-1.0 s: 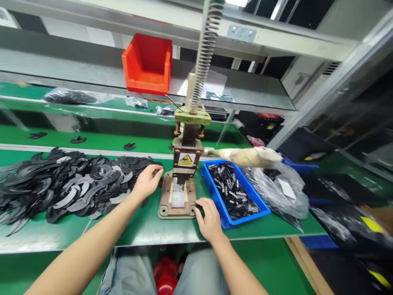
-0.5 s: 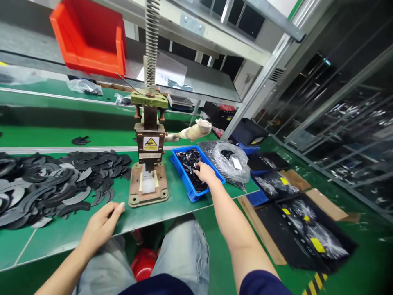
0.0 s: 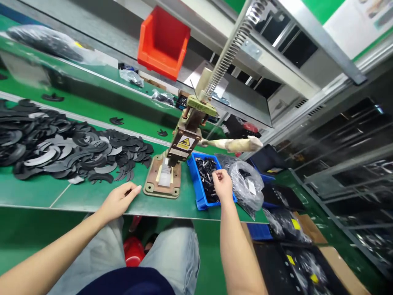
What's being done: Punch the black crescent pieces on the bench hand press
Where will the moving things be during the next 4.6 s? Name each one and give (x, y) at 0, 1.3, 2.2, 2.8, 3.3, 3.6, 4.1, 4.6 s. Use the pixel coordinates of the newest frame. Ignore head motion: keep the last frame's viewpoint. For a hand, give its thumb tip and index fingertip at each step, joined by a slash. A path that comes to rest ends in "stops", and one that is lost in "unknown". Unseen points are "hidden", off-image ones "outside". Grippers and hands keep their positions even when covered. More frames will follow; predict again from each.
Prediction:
cloth-wrapped press lever: (233, 145) (233, 145) (217, 161) (221, 158) (204, 169) (203, 167) (201, 165) (200, 164)
small black strip: (219, 175) (159, 215) (164, 170) (165, 169) stops
black crescent piece: hidden hidden hidden hidden (104, 173) (104, 174) (118, 178) (125, 171)
left hand: (141, 188)/(136, 196) (155, 214)/(153, 219) (162, 169)/(165, 171) (162, 169)/(165, 171) (145, 176)/(150, 173) (97, 181)/(101, 172) (114, 185)/(114, 179) (129, 175)/(123, 183)
right hand: (213, 173)/(213, 175) (162, 216)/(162, 207) (215, 166)/(218, 170) (220, 164)/(217, 170) (196, 191)/(196, 193) (196, 188)/(197, 192) unknown

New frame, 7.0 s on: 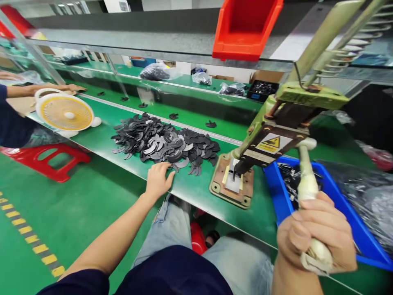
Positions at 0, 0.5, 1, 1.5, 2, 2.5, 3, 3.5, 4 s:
cloth-wrapped press lever: (308, 188) (309, 190) (310, 189) (314, 195) (314, 194) (314, 193) (332, 191) outside outside
small black strip: (235, 173) (235, 173) (235, 173) (235, 173) (235, 173) (235, 173) (235, 173) (225, 182) (228, 199)
black crescent piece: (235, 174) (235, 174) (235, 174) (235, 174) (235, 174) (235, 174) (235, 174) (230, 184) (229, 205)
black crescent piece: hidden hidden (165, 164) (189, 170) (228, 167) (228, 167) (228, 171) (217, 177) (221, 195)
left hand: (174, 173)/(172, 167) (171, 175)/(164, 168) (169, 166)/(165, 163) (195, 168)/(189, 168) (231, 173)/(226, 171) (233, 174)/(224, 170) (235, 173)/(226, 173) (224, 180)/(212, 181) (225, 195)/(217, 192)
right hand: (293, 225)/(297, 229) (296, 225)/(296, 231) (298, 223)/(297, 230) (301, 227)/(298, 232) (300, 226)/(299, 233) (303, 229)/(299, 234) (334, 226)/(334, 226) (267, 196)/(275, 187) (229, 206)/(230, 206)

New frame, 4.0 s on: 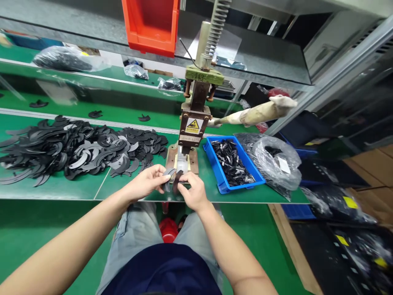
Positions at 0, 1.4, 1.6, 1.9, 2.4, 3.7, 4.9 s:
small black strip: hidden hidden hidden hidden (230, 161) (179, 201) (181, 158)
right hand: (178, 183)/(179, 183) (203, 183)/(201, 179) (203, 186)/(199, 182) (222, 167)/(221, 162) (226, 165)/(230, 163) (184, 203)/(180, 199) (257, 117)/(265, 90)

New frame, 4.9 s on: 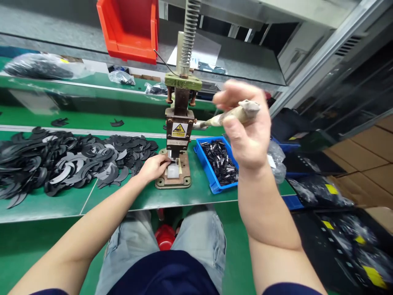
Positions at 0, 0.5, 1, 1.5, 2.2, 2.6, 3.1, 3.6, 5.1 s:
cloth-wrapped press lever: (228, 116) (207, 152) stops
black crescent piece: hidden hidden (111, 169) (116, 162) (167, 155) (168, 159) (170, 157) (172, 162) (172, 162)
left hand: (169, 163)/(170, 163) (167, 164)/(170, 163) (117, 172)/(112, 167) (119, 157)/(115, 159) (172, 159)/(167, 163) (172, 159)/(168, 161) (173, 160)/(172, 161) (145, 170)/(147, 169) (169, 160)/(165, 161)
right hand: (229, 119)/(235, 94) (199, 181)/(203, 186) stops

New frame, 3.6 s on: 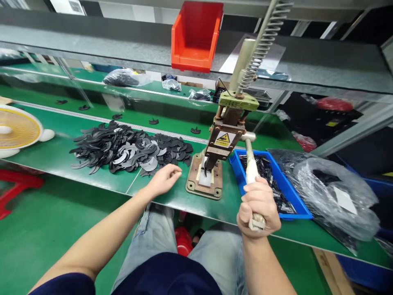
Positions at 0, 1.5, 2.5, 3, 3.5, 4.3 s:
cloth-wrapped press lever: (252, 170) (252, 171) (300, 128) (305, 140) stops
small black strip: (206, 170) (206, 170) (206, 170) (206, 193) (202, 194) (202, 199)
black crescent piece: (205, 171) (205, 171) (205, 171) (206, 197) (202, 197) (200, 205)
black crescent piece: hidden (199, 163) (198, 166) (196, 186) (195, 195) (202, 198)
left hand: (180, 173)/(181, 172) (203, 168)/(199, 168) (205, 168)/(199, 169) (203, 195)/(195, 196) (202, 190)/(192, 190) (208, 197)/(193, 199)
right hand: (243, 201)/(245, 208) (244, 204)/(245, 208) (301, 148)/(338, 114) (202, 196)/(201, 196) (204, 201)/(203, 200) (208, 207)/(207, 204)

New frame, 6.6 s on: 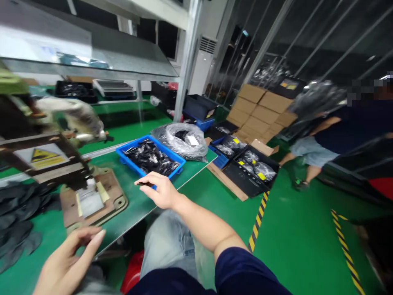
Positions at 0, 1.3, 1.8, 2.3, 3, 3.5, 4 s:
cloth-wrapped press lever: (77, 117) (77, 117) (77, 117) (106, 159) (104, 157) (106, 159) (107, 161)
small black strip: (145, 184) (115, 223) (84, 189) (93, 188) stops
black crescent piece: hidden hidden hidden hidden outside outside (19, 200)
left hand: (107, 232)/(103, 228) (113, 229)/(108, 235) (79, 195)/(78, 194) (84, 191)/(90, 191) outside outside (60, 195)/(58, 200)
right hand: (142, 186)/(138, 181) (119, 225)/(100, 216) (116, 150)/(113, 131) (96, 183)/(109, 186) (109, 191)/(111, 193) stops

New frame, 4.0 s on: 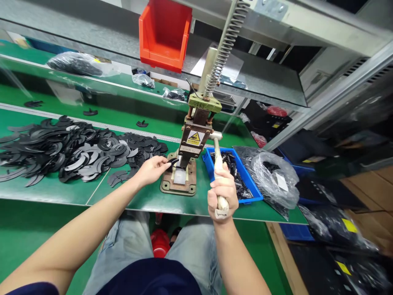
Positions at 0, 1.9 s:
black crescent piece: (173, 161) (195, 170)
left hand: (171, 164)/(167, 165) (139, 189)/(143, 182)

